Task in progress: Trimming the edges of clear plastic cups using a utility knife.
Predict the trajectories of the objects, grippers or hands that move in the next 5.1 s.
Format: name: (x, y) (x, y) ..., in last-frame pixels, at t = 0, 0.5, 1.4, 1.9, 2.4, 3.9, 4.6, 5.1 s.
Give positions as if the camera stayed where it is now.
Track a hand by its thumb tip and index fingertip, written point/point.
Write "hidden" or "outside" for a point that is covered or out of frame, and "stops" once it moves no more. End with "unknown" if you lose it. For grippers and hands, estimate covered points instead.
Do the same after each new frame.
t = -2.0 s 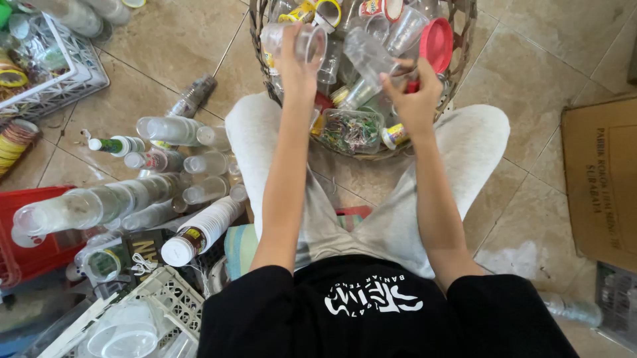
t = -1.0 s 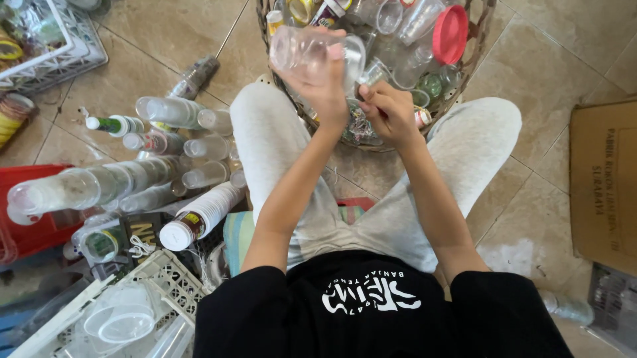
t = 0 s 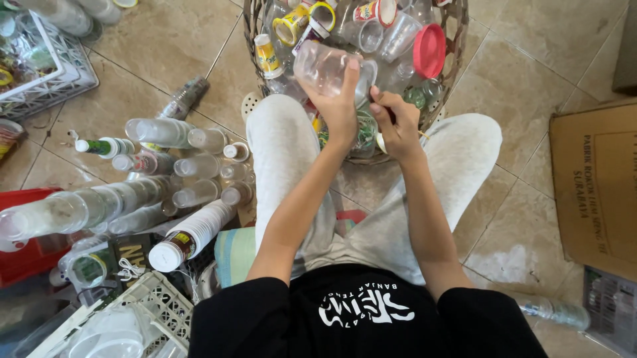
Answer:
clear plastic cup: (333, 72) (341, 78) (349, 83) (347, 59) (337, 65) (337, 58) (337, 66) (339, 69)
red utility knife: (385, 109) (392, 111) (398, 115) (391, 114) (386, 109) stops
left hand: (356, 68)/(313, 52) (367, 79)/(318, 53) (372, 96)/(342, 44) (336, 66)/(335, 41) (359, 71)/(325, 49) (359, 73)/(332, 46) (360, 81)/(328, 52) (357, 85)/(335, 41)
right hand: (374, 107)/(373, 99) (379, 102)/(400, 75) (391, 112)/(400, 86) (376, 106)/(388, 90) (373, 100)/(384, 88) (370, 105)/(381, 94) (374, 106)/(382, 97) (376, 106)/(386, 96)

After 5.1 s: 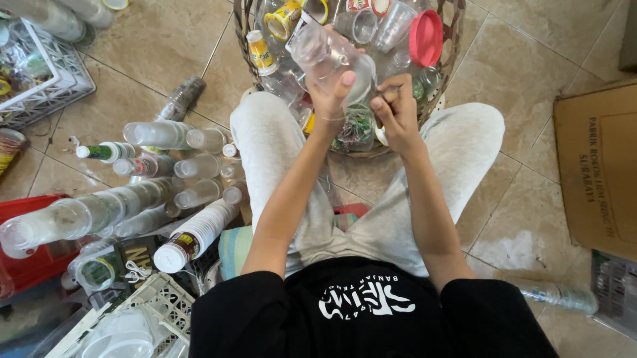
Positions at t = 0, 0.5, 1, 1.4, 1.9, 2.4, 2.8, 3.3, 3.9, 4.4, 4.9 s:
clear plastic cup: (333, 62) (321, 60) (348, 76) (347, 67) (351, 64) (361, 58) (350, 63) (303, 53) (264, 54) (281, 59) (347, 82)
red utility knife: (383, 102) (378, 108) (391, 111) (385, 122) (387, 125) (395, 126) (393, 127) (371, 127) (343, 124) (354, 106) (399, 129)
left hand: (353, 77)/(328, 33) (342, 69)/(307, 48) (379, 83)/(337, 46) (368, 77)/(340, 40) (364, 71)/(350, 48) (367, 66)/(352, 41) (363, 63)/(344, 39) (315, 49)/(296, 37) (279, 44)/(247, 41) (299, 63)/(252, 49) (374, 106)/(323, 57)
right hand: (374, 98)/(383, 87) (365, 104)/(374, 89) (381, 85)/(375, 89) (392, 86)/(384, 91) (392, 87)/(390, 90) (396, 91)/(397, 92) (393, 91)/(387, 93) (351, 96)/(349, 97) (342, 125)/(346, 128) (335, 112)/(347, 94) (375, 112)/(382, 102)

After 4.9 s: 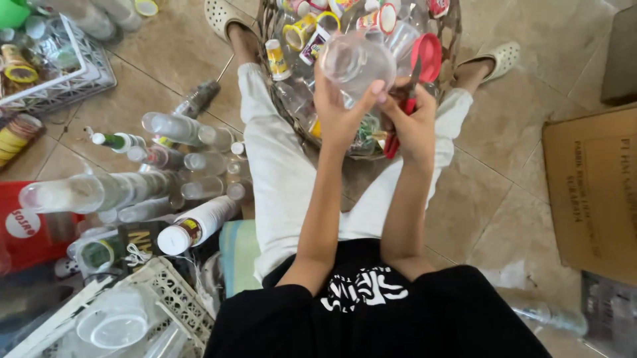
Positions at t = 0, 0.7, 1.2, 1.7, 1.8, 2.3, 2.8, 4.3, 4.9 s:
clear plastic cup: (357, 66) (338, 82) (333, 85) (344, 92) (343, 93) (342, 95) (347, 103) (322, 95) (331, 79)
red utility knife: (403, 114) (393, 126) (390, 133) (392, 126) (391, 126) (387, 127) (391, 129) (367, 123) (388, 128)
left hand: (381, 89)/(338, 41) (381, 89)/(319, 55) (365, 89)/(311, 59) (383, 95)/(323, 68) (380, 94)/(322, 68) (377, 97)/(333, 69) (389, 109)/(336, 74) (338, 107)/(319, 67) (310, 81)/(338, 57)
right hand: (382, 97)/(388, 89) (375, 119)/(374, 123) (377, 130)/(379, 127) (379, 123)/(381, 125) (380, 123)/(380, 125) (379, 129)/(377, 130) (387, 126)/(386, 137) (364, 124)/(364, 129) (380, 136)/(378, 133)

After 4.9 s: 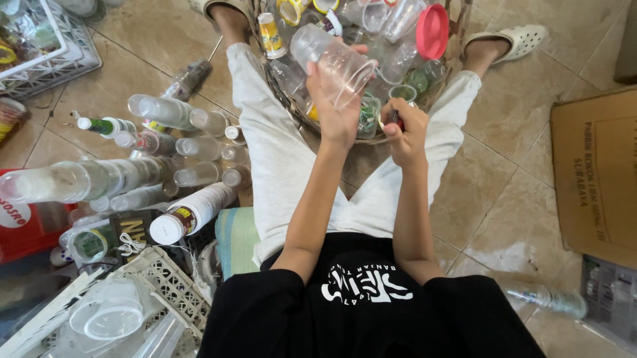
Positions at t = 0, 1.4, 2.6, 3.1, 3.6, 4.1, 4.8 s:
clear plastic cup: (333, 64) (357, 81) (343, 81) (349, 87) (344, 92) (344, 85) (349, 89)
red utility knife: (394, 118) (405, 129) (394, 116) stops
left hand: (310, 67)/(341, 39) (378, 99)/(343, 53) (379, 92)/(333, 56) (391, 95)/(351, 59) (389, 90)/(327, 68) (385, 92)/(332, 62) (385, 113)/(345, 54)
right hand: (387, 127)/(383, 122) (402, 102)/(392, 105) (395, 115)/(392, 96) (398, 118)/(404, 117) (391, 113)/(394, 122) (392, 115)/(395, 127) (397, 117)/(399, 123)

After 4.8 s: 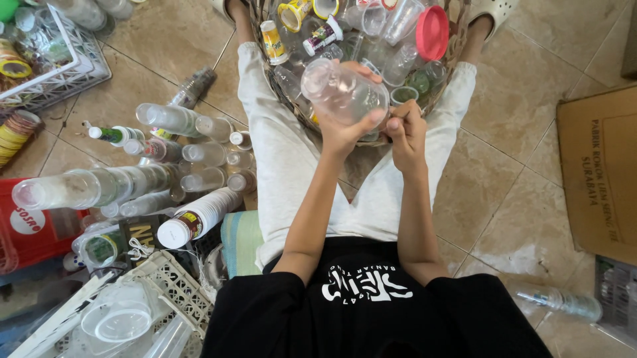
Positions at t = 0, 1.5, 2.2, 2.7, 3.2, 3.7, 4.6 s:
clear plastic cup: (344, 92) (333, 91) (336, 94) (340, 95) (336, 77) (333, 87) (339, 94)
left hand: (381, 115)/(339, 59) (366, 98)/(325, 55) (378, 108)/(326, 67) (367, 109)/(335, 59) (352, 91)/(329, 45) (357, 94)/(324, 53) (362, 105)/(332, 57)
right hand: (394, 119)/(397, 125) (378, 122)/(385, 125) (382, 124)/(390, 129) (391, 117)/(394, 123) (372, 119)/(386, 124) (374, 118)/(385, 122) (386, 124)/(395, 127)

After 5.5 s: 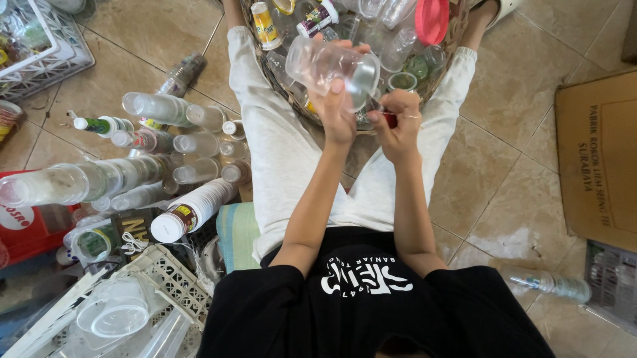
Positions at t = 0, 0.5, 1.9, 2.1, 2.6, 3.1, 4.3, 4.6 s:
clear plastic cup: (332, 73) (329, 86) (326, 83) (335, 86) (344, 83) (358, 78) (353, 86) (291, 74)
red utility knife: (388, 117) (382, 116) (395, 108) (398, 115) (398, 123) (407, 127) (414, 114) (395, 100)
left hand: (344, 83)/(317, 37) (352, 82)/(313, 58) (345, 81)/(311, 57) (360, 84)/(318, 58) (370, 82)/(332, 50) (370, 80)/(356, 46) (393, 91)/(337, 56) (310, 67)/(272, 53)
right hand: (369, 113)/(389, 100) (369, 111)/(378, 113) (393, 118)/(398, 87) (373, 103)/(387, 80) (390, 98)/(388, 106) (403, 110)/(401, 115) (401, 93)/(395, 106) (379, 90)/(377, 92)

